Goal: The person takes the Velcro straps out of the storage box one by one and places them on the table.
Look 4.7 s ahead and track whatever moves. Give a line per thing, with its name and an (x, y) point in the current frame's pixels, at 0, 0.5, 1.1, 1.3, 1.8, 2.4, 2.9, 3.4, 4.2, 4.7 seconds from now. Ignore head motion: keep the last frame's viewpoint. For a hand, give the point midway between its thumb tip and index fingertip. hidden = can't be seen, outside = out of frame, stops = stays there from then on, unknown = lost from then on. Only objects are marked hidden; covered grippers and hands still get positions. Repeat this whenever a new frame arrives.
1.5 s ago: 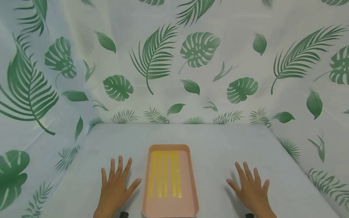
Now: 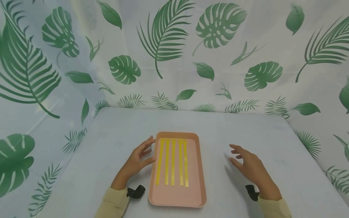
left hand: (162, 149) (165, 152) (164, 155) stops
right hand: (234, 152) (228, 150) (219, 148) (214, 148) (205, 147) (191, 144) (182, 144) (174, 146) (165, 153) (165, 154)

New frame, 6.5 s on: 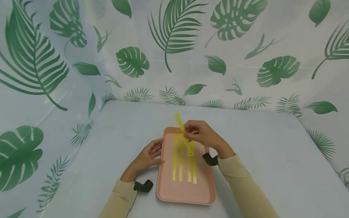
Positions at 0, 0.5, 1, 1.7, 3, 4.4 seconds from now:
yellow Velcro strap: (184, 134) (198, 134) (214, 142) (221, 151) (221, 159) (217, 146)
right hand: (189, 135) (203, 135) (219, 139) (226, 148) (227, 155) (215, 144)

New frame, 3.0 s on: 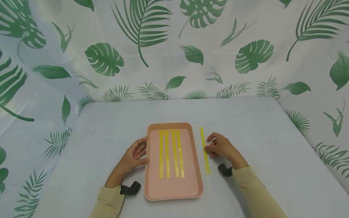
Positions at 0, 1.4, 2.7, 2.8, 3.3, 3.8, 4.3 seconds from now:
yellow Velcro strap: (205, 151) (197, 139) stops
right hand: (212, 146) (199, 136) (178, 137) (176, 137) (169, 142) (164, 146) (164, 147)

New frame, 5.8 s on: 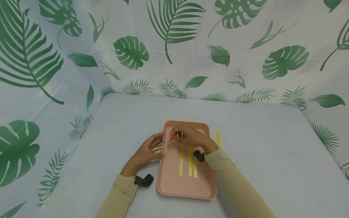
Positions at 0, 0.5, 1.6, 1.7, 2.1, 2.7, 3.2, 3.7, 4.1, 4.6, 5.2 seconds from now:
yellow Velcro strap: (173, 141) (175, 137) (191, 133) (192, 134) (198, 138) (211, 139) (224, 142) (236, 148) (243, 151) (248, 156) (250, 159)
right hand: (180, 140) (180, 137) (195, 134) (196, 134) (202, 132) (211, 133) (220, 135) (228, 139) (233, 143) (236, 147) (236, 150)

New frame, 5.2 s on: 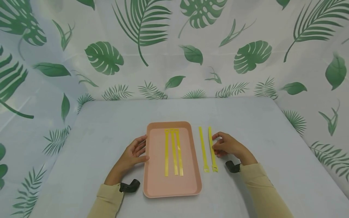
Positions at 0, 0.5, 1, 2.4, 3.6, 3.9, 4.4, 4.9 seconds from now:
yellow Velcro strap: (212, 149) (212, 149) (198, 138) stops
right hand: (217, 144) (219, 143) (216, 140) (196, 136) (179, 138) (175, 140) (172, 142) (171, 145)

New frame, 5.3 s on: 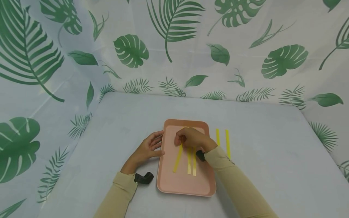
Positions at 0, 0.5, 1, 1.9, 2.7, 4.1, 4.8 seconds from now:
yellow Velcro strap: (180, 151) (180, 139) (181, 132) (193, 133) (206, 136) (223, 143) (232, 147)
right hand: (188, 144) (184, 139) (186, 132) (198, 131) (211, 132) (229, 138) (238, 141)

